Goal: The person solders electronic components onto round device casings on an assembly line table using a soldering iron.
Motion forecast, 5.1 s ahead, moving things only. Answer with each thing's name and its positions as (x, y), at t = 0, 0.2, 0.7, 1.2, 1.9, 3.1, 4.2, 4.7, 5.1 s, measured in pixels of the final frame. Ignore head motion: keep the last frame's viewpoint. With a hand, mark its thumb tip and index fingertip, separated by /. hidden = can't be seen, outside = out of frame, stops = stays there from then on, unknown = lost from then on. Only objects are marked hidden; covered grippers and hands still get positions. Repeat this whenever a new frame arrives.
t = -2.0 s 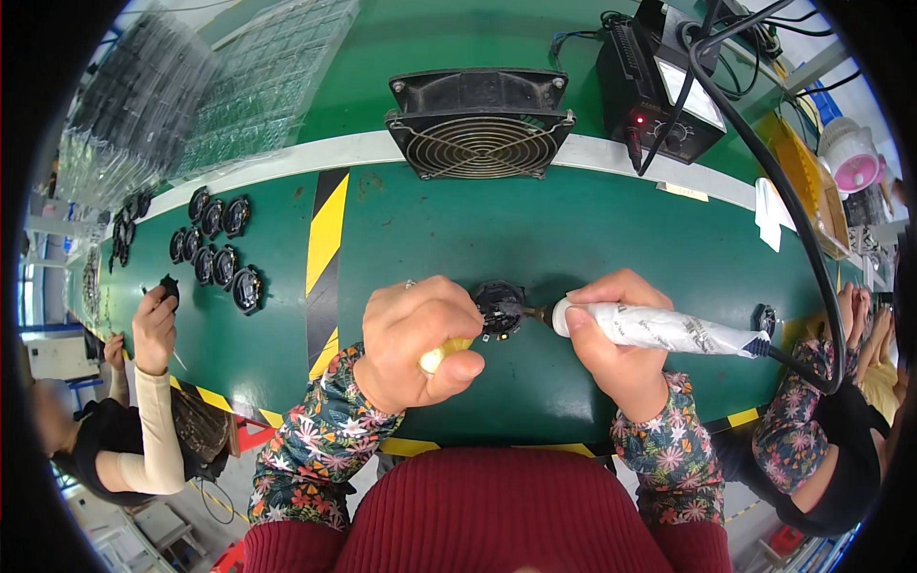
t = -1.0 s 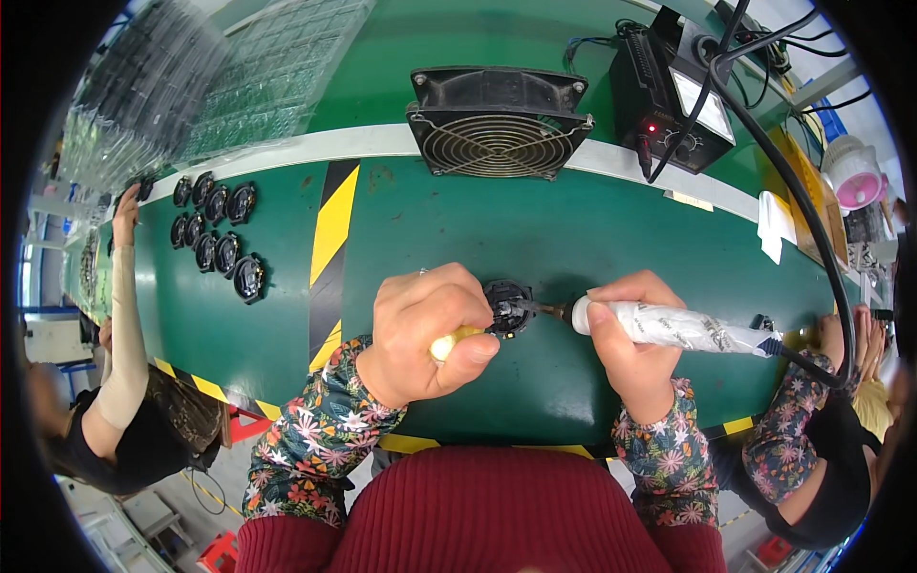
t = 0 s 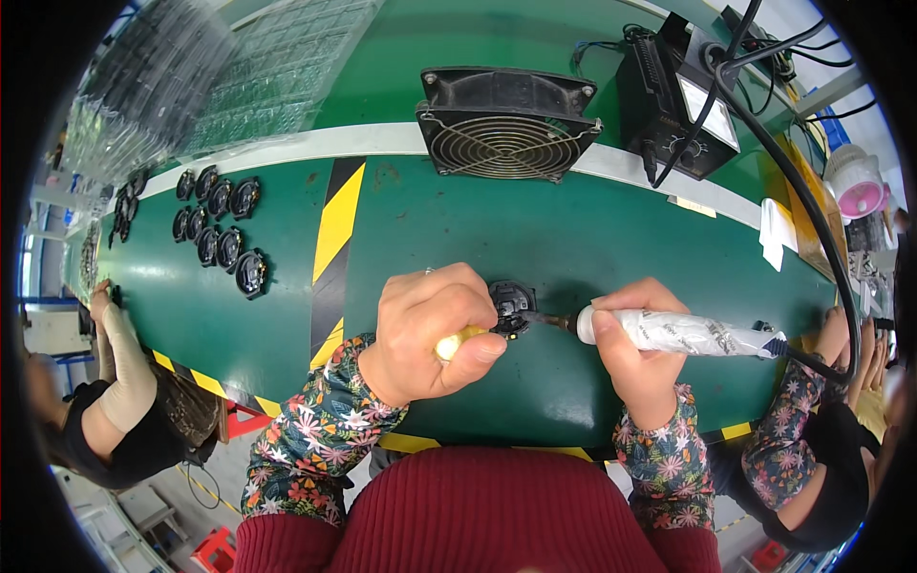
white-wrapped soldering iron: (665, 330) (665, 331) (665, 332) (658, 332) (658, 332) (690, 340) (724, 364) (728, 344) (713, 347)
yellow-handled screwdriver: (462, 341) (462, 341) (461, 338) (458, 333) (461, 335) (689, 443) hidden hidden hidden

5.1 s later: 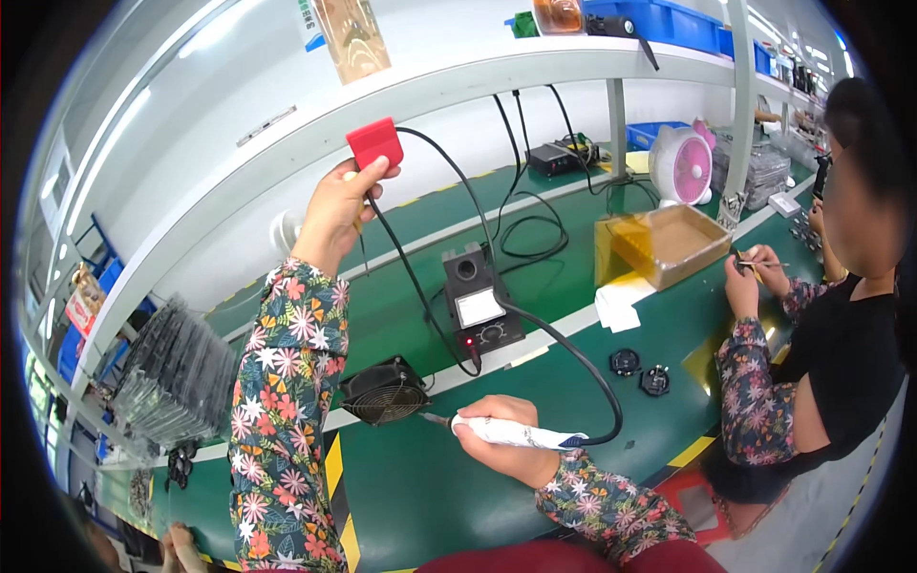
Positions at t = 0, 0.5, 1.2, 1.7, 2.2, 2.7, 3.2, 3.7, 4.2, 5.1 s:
white-wrapped soldering iron: (504, 431) (514, 420) (500, 429) (511, 432) (522, 407) (474, 408) (505, 406) (541, 403) (510, 423) (498, 438)
yellow-handled screwdriver: (357, 218) (392, 250) (490, 337) (347, 418) (248, 466) hidden hidden hidden (291, 571) (360, 511)
round black device casing: (289, 494) (289, 494) (289, 494) (289, 494) (289, 494) (289, 494) (291, 497) (292, 499) (294, 501) (434, 478)
left hand: (385, 158)/(386, 161) (390, 160)/(384, 166) (553, 339)/(544, 352) (615, 308)/(576, 289) (278, 433)/(268, 422) (560, 451)/(542, 430) (589, 417)/(585, 400) (318, 395)/(311, 365) (308, 520)/(295, 511) (426, 499)/(430, 482)
right hand: (457, 427)/(468, 417) (466, 420)/(471, 412) (455, 424)/(463, 418) (459, 430)/(463, 420) (486, 409)/(486, 401) (473, 430)/(473, 417) (483, 422)/(481, 413) (489, 405)/(486, 396) (489, 423)/(485, 411) (463, 445)/(462, 435)

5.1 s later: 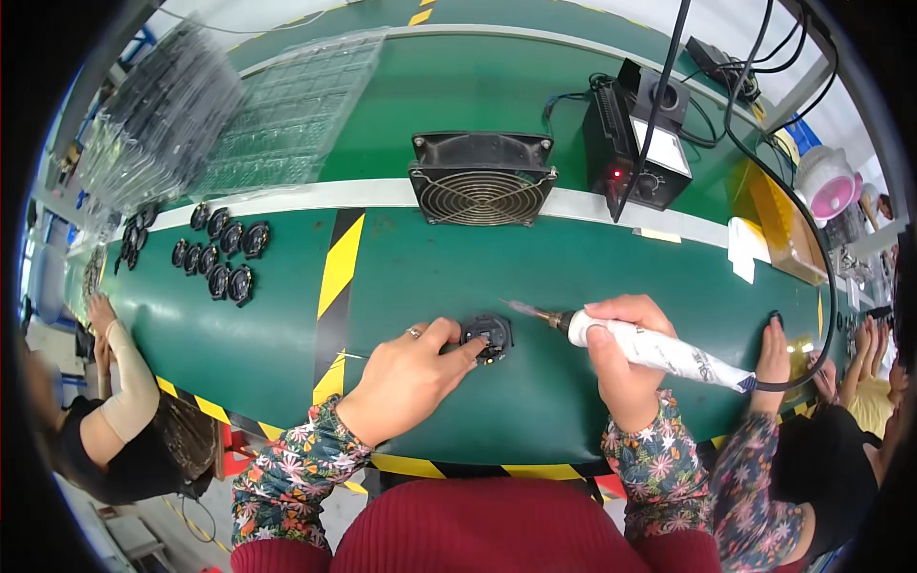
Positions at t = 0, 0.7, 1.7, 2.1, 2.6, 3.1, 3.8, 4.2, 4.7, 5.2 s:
white-wrapped soldering iron: (648, 347) (644, 351) (620, 348) (615, 346) (615, 345) (613, 345) (612, 352) (615, 354) (622, 348) (621, 347)
yellow-handled screwdriver: (358, 357) (400, 341) (437, 368) (437, 370) (436, 369) (435, 369) (437, 371) stops
left hand: (464, 365)/(480, 343) (409, 326)/(423, 329) (471, 374)/(460, 358) (470, 374)/(460, 357) (470, 372)/(460, 359) (468, 369)/(457, 359) (475, 370)/(458, 360) (480, 370)/(459, 361) (489, 367)/(460, 362) (489, 367)/(460, 362)
right hand: (587, 328)/(592, 312) (573, 337)/(583, 325) (545, 339)/(559, 332) (539, 336)/(555, 331) (542, 335)/(555, 330) (541, 336)/(554, 332) (538, 342)/(552, 334) (541, 341)/(555, 335) (549, 336)/(561, 328) (549, 335)/(562, 329)

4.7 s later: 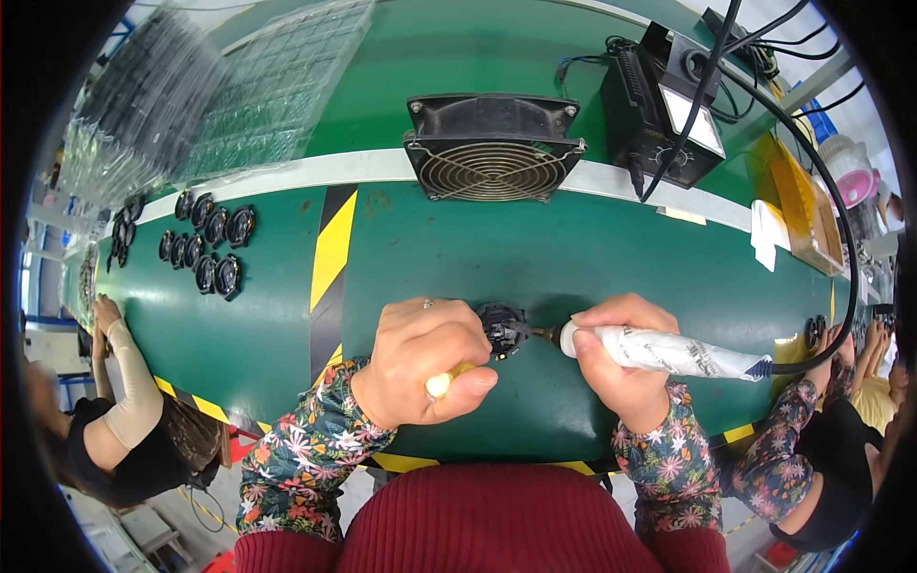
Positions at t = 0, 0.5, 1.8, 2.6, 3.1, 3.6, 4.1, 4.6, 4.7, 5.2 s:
white-wrapped soldering iron: (651, 350) (650, 349) (654, 344) (651, 344) (646, 344) (583, 369) (625, 369) (658, 371) (660, 368) (673, 356)
yellow-handled screwdriver: (451, 377) (452, 377) (453, 374) (449, 362) (450, 363) (437, 365) (461, 360) (479, 356) (511, 373) (239, 357)
round black device casing: (500, 329) (500, 329) (500, 329) (500, 329) (500, 329) (500, 329) (500, 329) (641, 318) (717, 317) (772, 305)
left hand: (505, 374)/(471, 365) (505, 374)/(471, 365) (505, 369)/(474, 361) (502, 354)/(471, 352) (501, 355)/(472, 350) (464, 352)/(451, 342) (447, 354)/(457, 328) (555, 387)/(567, 369) (586, 418)/(602, 399) (297, 268)/(286, 265)
right hand: (570, 333)/(583, 325) (570, 331)/(585, 325) (574, 332)/(587, 331) (569, 334)/(583, 330) (563, 336)/(577, 331) (530, 357)/(560, 352) (581, 348)/(609, 347) (623, 334)/(646, 334) (624, 334)/(645, 330) (624, 333)/(633, 316)

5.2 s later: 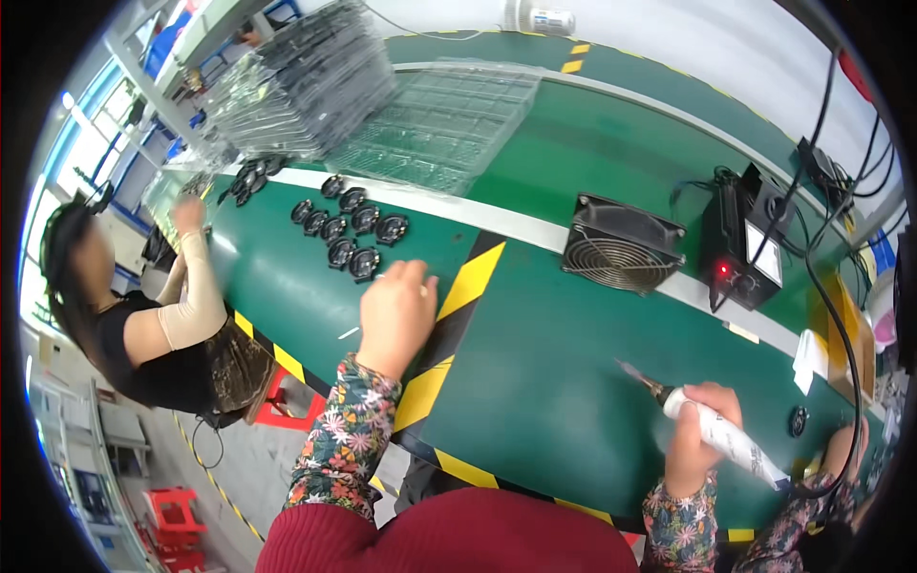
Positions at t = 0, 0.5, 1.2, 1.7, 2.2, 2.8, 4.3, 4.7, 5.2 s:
white-wrapped soldering iron: (714, 427) (715, 429) (712, 424) (703, 424) (695, 421) (692, 418) (700, 423) stops
yellow-handled screwdriver: (352, 331) (403, 352) (528, 395) (568, 377) (568, 391) stops
round black device casing: (391, 229) (417, 235) (600, 382) stops
left hand: (437, 283)/(428, 276) (432, 250)/(419, 256) (582, 386)/(589, 367) (590, 383)/(577, 374) (601, 404)/(578, 387) (603, 397)/(578, 386) stops
right hand: (683, 402)/(691, 392) (677, 402)/(685, 393) (664, 395)/(672, 389) (650, 398)/(661, 395) (642, 397)/(655, 394) (637, 395)/(650, 393) (644, 396)/(655, 396) stops

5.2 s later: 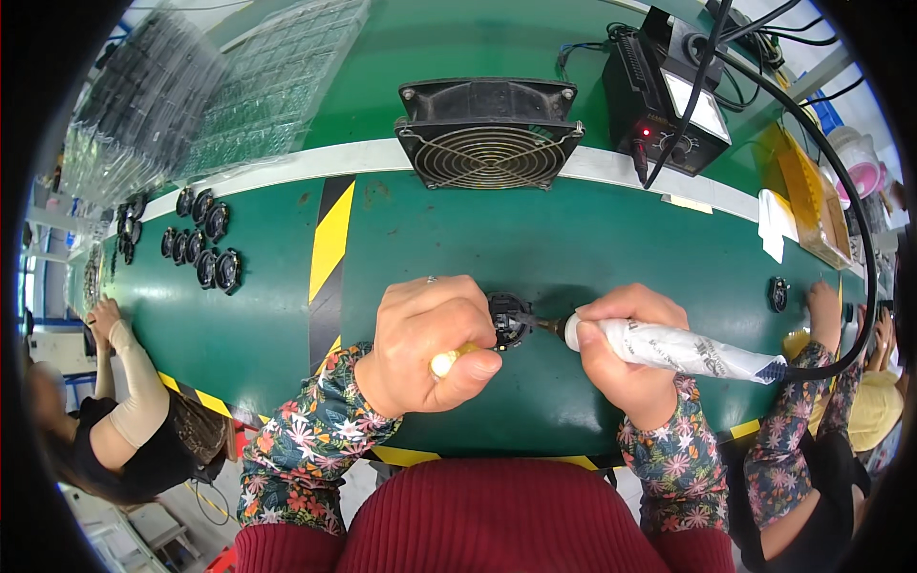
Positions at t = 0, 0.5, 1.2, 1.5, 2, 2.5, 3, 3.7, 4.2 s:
white-wrapped soldering iron: (659, 345) (661, 345) (660, 347) (660, 347) (655, 345) (649, 345) (647, 350) (722, 336) (690, 329)
yellow-handled screwdriver: (454, 357) (454, 355) (455, 353) (455, 352) (447, 344) (448, 349) (448, 351) (501, 343) (215, 365)
right hand: (577, 325)/(588, 320) (573, 326)/(590, 322) (571, 332)/(588, 328) (572, 330)/(590, 327) (568, 330)/(583, 326) (562, 332)/(579, 325) (560, 334)/(577, 330) (692, 304)/(691, 289) (647, 306)/(651, 296)

